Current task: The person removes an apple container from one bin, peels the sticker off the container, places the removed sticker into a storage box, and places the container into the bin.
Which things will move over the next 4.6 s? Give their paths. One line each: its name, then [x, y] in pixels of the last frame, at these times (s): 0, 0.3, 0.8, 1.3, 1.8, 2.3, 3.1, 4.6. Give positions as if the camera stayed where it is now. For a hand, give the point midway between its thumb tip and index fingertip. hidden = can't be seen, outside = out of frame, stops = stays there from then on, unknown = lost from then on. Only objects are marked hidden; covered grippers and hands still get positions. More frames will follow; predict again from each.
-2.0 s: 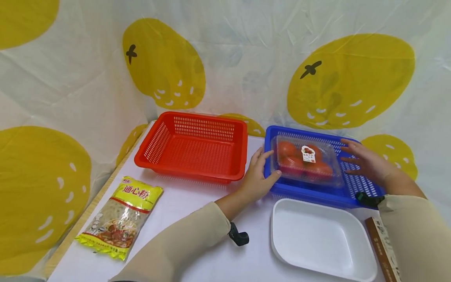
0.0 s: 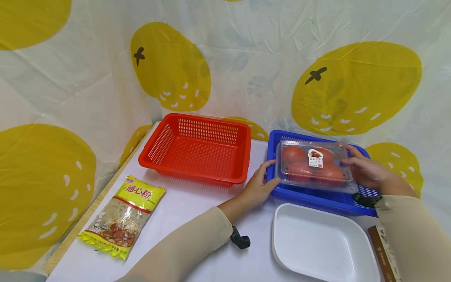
clear plastic container of red fruit: [315, 164] [327, 158] [339, 151] [325, 168] [336, 190] [323, 222] [234, 219] [187, 225]
white sticker with a fruit picture: [316, 158] [330, 151] [343, 142] [330, 156] [343, 180] [328, 210] [238, 209] [190, 216]
left hand: [283, 169] [282, 168] [283, 169] [282, 169] [284, 167] [274, 161] [212, 165] [174, 192]
right hand: [346, 151] [363, 145] [384, 136] [372, 152] [389, 175] [379, 203] [281, 196] [227, 207]

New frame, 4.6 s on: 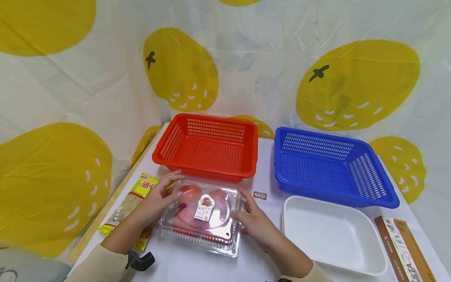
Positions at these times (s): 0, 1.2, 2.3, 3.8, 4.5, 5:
white sticker with a fruit picture: [204, 208] [204, 209] [204, 211] [302, 234] stops
right hand: [238, 200] [206, 200] [209, 201] [310, 223] [267, 193] [246, 192]

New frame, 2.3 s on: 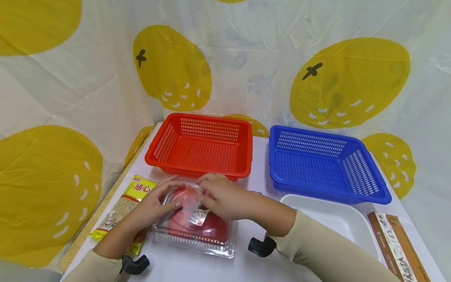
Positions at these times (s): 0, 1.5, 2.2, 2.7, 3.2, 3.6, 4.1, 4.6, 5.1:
clear plastic container of red fruit: hidden [199, 215] [197, 215] [197, 215] [197, 215] [196, 216] [198, 217] [204, 213] [217, 188]
white sticker with a fruit picture: [199, 213] [298, 234] stops
right hand: [204, 203] [306, 222] [263, 193] [242, 192] [232, 199] [230, 203] [233, 202] [241, 195] [258, 167]

